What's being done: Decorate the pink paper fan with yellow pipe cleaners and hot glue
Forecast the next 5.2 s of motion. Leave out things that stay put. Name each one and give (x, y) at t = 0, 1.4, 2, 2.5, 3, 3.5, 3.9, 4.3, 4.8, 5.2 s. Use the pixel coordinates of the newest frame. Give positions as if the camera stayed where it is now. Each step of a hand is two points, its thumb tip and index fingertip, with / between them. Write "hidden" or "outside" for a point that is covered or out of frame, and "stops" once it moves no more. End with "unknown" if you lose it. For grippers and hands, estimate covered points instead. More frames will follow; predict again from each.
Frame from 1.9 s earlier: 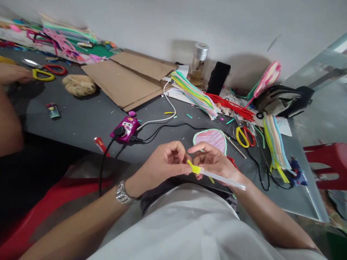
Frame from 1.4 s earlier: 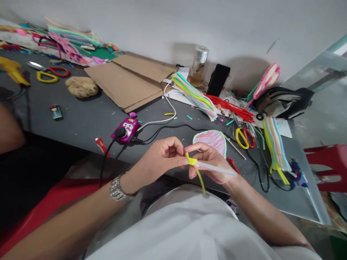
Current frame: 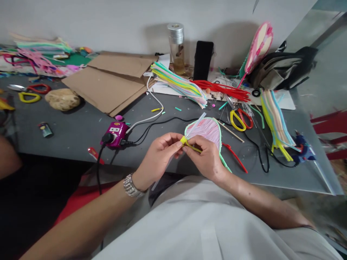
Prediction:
translucent hot glue stick: (181, 144) (184, 144) (182, 150) (183, 144) (183, 145) (184, 147) (189, 151) (188, 149) (189, 146) (186, 146)
yellow pipe cleaner: (185, 142) (187, 145) (186, 147) (185, 144) (184, 146) (186, 148) (185, 152) (185, 151) (186, 148) (186, 146)
left hand: (187, 141)/(186, 142) (191, 146)/(186, 149) (188, 150)/(186, 149) (183, 146)/(183, 144) (182, 147)/(183, 146) (184, 148)/(185, 149) (183, 150)/(186, 153) (186, 152)/(186, 153) (185, 147)/(185, 150) (190, 150)/(187, 149)
right hand: (184, 147)/(186, 150) (187, 152)/(191, 158) (192, 152)/(190, 151) (190, 148)/(191, 152) (187, 150)/(189, 149) (190, 148)/(190, 152) (186, 156)/(188, 157) (183, 155)/(190, 155) (188, 150)/(189, 155) (188, 148)/(192, 151)

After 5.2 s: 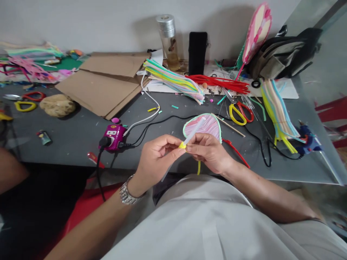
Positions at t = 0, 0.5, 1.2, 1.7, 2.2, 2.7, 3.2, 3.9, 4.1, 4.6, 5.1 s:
translucent hot glue stick: (183, 145) (182, 148) (185, 142) (178, 142) (171, 159) (146, 118) (194, 134) (185, 143) (175, 161) (185, 143) (178, 153)
yellow pipe cleaner: (183, 146) (183, 147) (183, 145) (180, 136) (182, 134) (186, 122) (194, 125) (190, 122) (191, 122) (192, 117) (195, 121)
left hand: (187, 149)/(184, 148) (186, 152)/(183, 149) (181, 145)/(183, 145) (183, 138)/(181, 136) (184, 127)/(180, 125) (184, 124)/(182, 125) (196, 125)/(195, 121) (199, 125)/(187, 130) (204, 118)/(188, 123) (195, 117)/(189, 122) (198, 128)/(192, 134)
right hand: (184, 148)/(189, 150) (182, 151)/(189, 150) (183, 150)/(188, 149) (182, 142)/(187, 145) (186, 134)/(186, 142) (188, 124)/(192, 130) (199, 126)/(202, 132) (195, 131)/(195, 139) (195, 128)/(194, 136) (196, 122)/(198, 130) (198, 127)/(202, 134)

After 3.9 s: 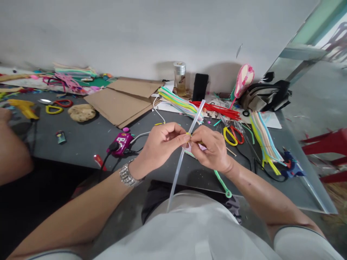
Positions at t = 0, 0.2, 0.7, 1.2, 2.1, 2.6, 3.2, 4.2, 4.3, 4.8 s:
translucent hot glue stick: (183, 149) (174, 163) (183, 152) (176, 160) (171, 121) (170, 136) (170, 154) (172, 175) (174, 176) (171, 170)
yellow pipe cleaner: (189, 135) (190, 135) (191, 132) (192, 136) (192, 141) (193, 147) (192, 161) hidden hidden (199, 183)
left hand: (194, 137)/(186, 141) (198, 132)/(187, 136) (193, 132)/(188, 136) (194, 141)/(189, 145) (188, 136)/(183, 143) (188, 145)/(188, 148) (184, 160)/(181, 166) (189, 182)/(187, 189) (189, 183)/(188, 190) (190, 181)/(191, 184)
right hand: (192, 142)/(191, 148) (192, 140)/(191, 147) (193, 137)/(194, 144) (195, 141)/(197, 147) (194, 143)/(197, 151) (192, 148)/(194, 146) (187, 168)/(190, 167) (199, 183)/(200, 191) (201, 183)/(202, 192) (198, 179)/(194, 184)

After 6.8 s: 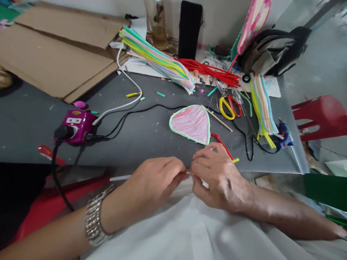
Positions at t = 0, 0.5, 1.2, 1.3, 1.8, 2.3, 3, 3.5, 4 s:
translucent hot glue stick: (171, 173) (171, 172) (167, 177) (168, 173) (167, 164) (168, 173) (171, 165) (165, 160) (170, 171)
yellow pipe cleaner: (189, 172) (233, 156) (200, 183) (200, 174) (201, 168) (201, 178) (196, 165) (201, 165) (201, 177)
left hand: (183, 169)/(179, 180) (180, 172)/(179, 178) (180, 179)/(177, 191) (182, 174)/(179, 182) (184, 168)/(183, 178) (173, 183)/(182, 187) (185, 164)/(188, 166) (188, 166)/(186, 176) (187, 175)/(187, 186)
right hand: (198, 174)/(198, 181) (193, 171)/(196, 178) (197, 185)/(204, 191) (197, 180)/(194, 181) (201, 172)/(199, 176) (204, 180)/(198, 182) (203, 167)/(198, 171) (203, 169)/(207, 173) (206, 178)/(206, 186)

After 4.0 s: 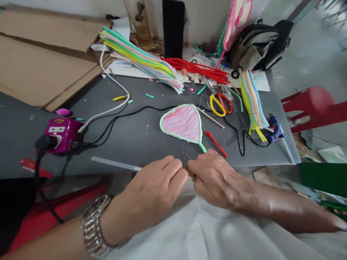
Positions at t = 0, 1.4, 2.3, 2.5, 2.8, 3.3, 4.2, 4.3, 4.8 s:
translucent hot glue stick: (160, 173) (147, 158) (160, 176) (160, 182) (159, 174) (182, 168) (182, 185) (182, 186) (171, 165)
yellow pipe cleaner: (192, 177) (183, 160) (222, 163) (221, 163) (185, 169) (194, 161) (195, 184) (196, 185) (189, 169)
left hand: (177, 176)/(178, 187) (169, 159)/(170, 165) (167, 176)/(174, 186) (170, 184)/(177, 193) (176, 173)/(176, 181) (186, 165)/(186, 173) (184, 186)/(180, 194) (186, 188)/(180, 195) (173, 169)/(178, 170)
right hand: (198, 177)/(198, 186) (208, 159)/(203, 157) (189, 176)/(189, 180) (191, 181)/(191, 186) (194, 173)/(190, 173) (188, 170)/(193, 163) (188, 189)/(192, 186) (189, 190)/(193, 187) (216, 154)/(211, 147)

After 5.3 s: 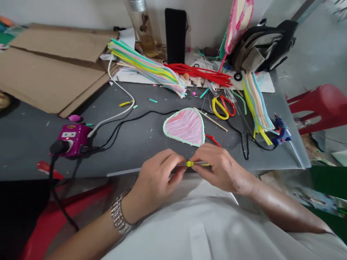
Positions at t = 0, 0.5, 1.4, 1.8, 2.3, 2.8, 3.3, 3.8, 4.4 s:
yellow pipe cleaner: (190, 164) (188, 165) (184, 166) (181, 166) (183, 165) (179, 163) (177, 165) stops
left hand: (181, 165)/(184, 167) (182, 164)/(185, 167) (181, 166)/(184, 170) (178, 169)/(179, 169) (176, 166)/(182, 170) (174, 168)/(176, 168) (167, 169)/(175, 166) (180, 165)/(178, 169) (178, 166)/(177, 169)
right hand: (194, 165)/(192, 168) (193, 166)/(191, 166) (194, 165)/(194, 171) (194, 163)/(192, 168) (193, 164)/(192, 170) (191, 164)/(190, 172) (190, 165)/(189, 171) (188, 160)/(189, 164) (189, 161)/(188, 168)

